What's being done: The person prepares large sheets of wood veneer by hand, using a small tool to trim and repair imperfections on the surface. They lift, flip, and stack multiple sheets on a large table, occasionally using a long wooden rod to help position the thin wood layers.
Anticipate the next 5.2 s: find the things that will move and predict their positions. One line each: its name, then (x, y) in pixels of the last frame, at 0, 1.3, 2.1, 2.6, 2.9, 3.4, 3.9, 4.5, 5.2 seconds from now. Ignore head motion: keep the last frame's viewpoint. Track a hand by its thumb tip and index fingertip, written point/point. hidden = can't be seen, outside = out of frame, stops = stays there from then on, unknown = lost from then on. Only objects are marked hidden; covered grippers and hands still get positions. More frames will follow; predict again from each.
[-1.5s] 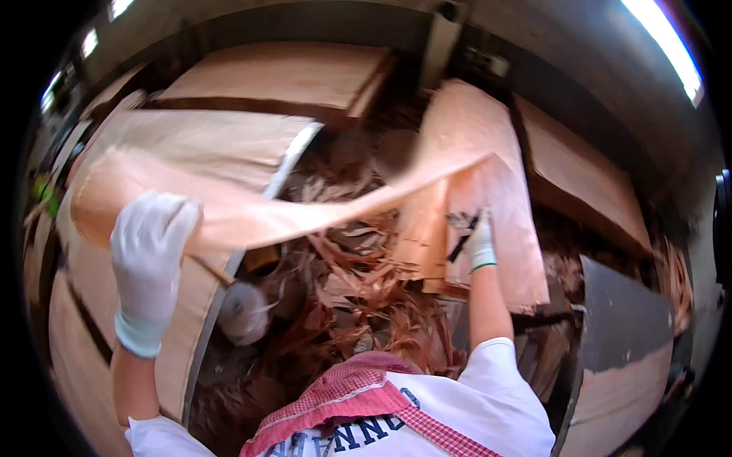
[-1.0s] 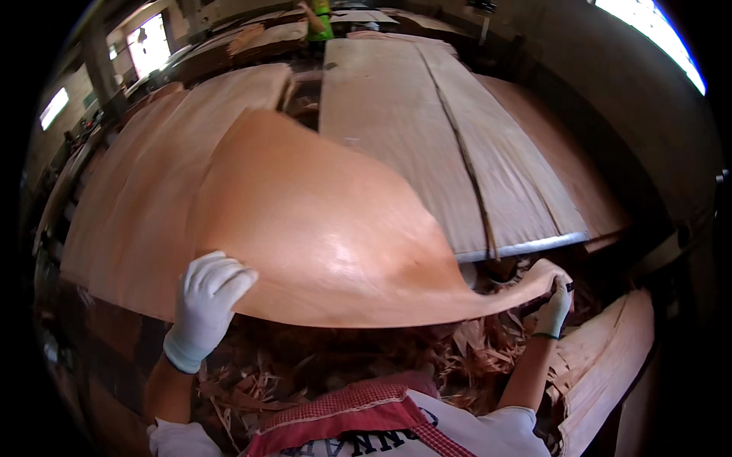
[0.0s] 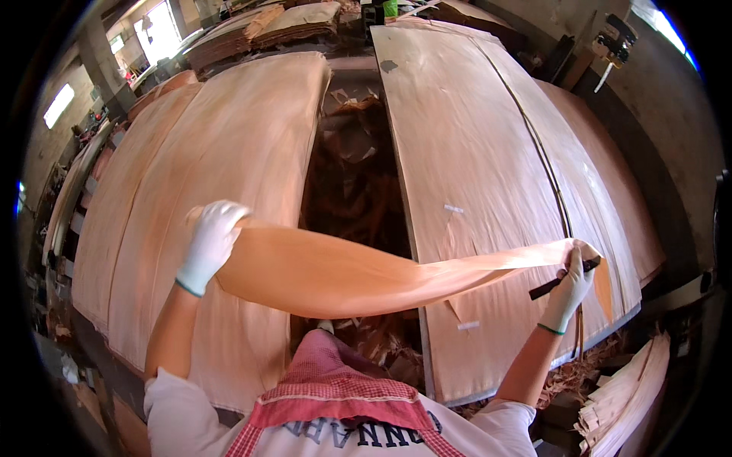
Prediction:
thin orange wood veneer sheet: (372, 280) (437, 37) (442, 58) (428, 67) (419, 64) (398, 57) (394, 56) stops
small black trimming knife: (564, 278) (516, 123) (418, 90) (435, 132) (443, 128) (387, 108) (368, 103) (375, 104) (389, 61)
left hand: (238, 228)/(246, 213) (401, 1)/outside (423, 54)/(424, 55) (413, 64)/(411, 64) (412, 54)/(409, 54) (382, 50)/(378, 50) (377, 48)/(374, 48) (383, 53)/(387, 51) (390, 57)/(395, 54)
right hand: (580, 249)/(579, 247) (531, 106)/(539, 113) (438, 85)/(436, 89) (454, 128)/(453, 129) (458, 124)/(454, 126) (408, 106)/(405, 109) (387, 104)/(385, 105) (376, 103)/(370, 106) (385, 62)/(387, 65)

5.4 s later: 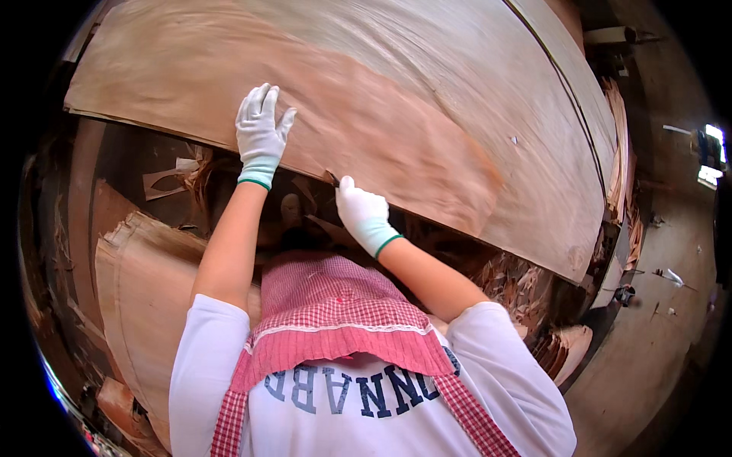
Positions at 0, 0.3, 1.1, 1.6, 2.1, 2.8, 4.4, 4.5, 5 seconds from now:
thin orange wood veneer sheet: (309, 114) (309, 114) (309, 114) (309, 114) (309, 114) (352, 90) (348, 30) (358, 5) (419, 56)
small black trimming knife: (334, 181) (390, 202) (286, 103) (428, 147) (515, 186) (516, 185) (652, 248) (656, 245) (638, 220)
left hand: (291, 110)/(277, 89) (292, 111)/(282, 88) (291, 117)/(270, 70) (311, 128)/(322, 101) (303, 122)/(310, 100) (310, 123)/(309, 116) (217, 124)/(201, 108) (183, 131)/(162, 118) (249, 55)/(252, 54)
right hand: (340, 190)/(350, 191) (398, 212)/(407, 208) (307, 106)/(312, 101) (439, 164)/(447, 162) (501, 186)/(512, 182) (508, 187)/(511, 188) (659, 219)/(655, 224) (667, 214)/(662, 221) (631, 207)/(630, 213)

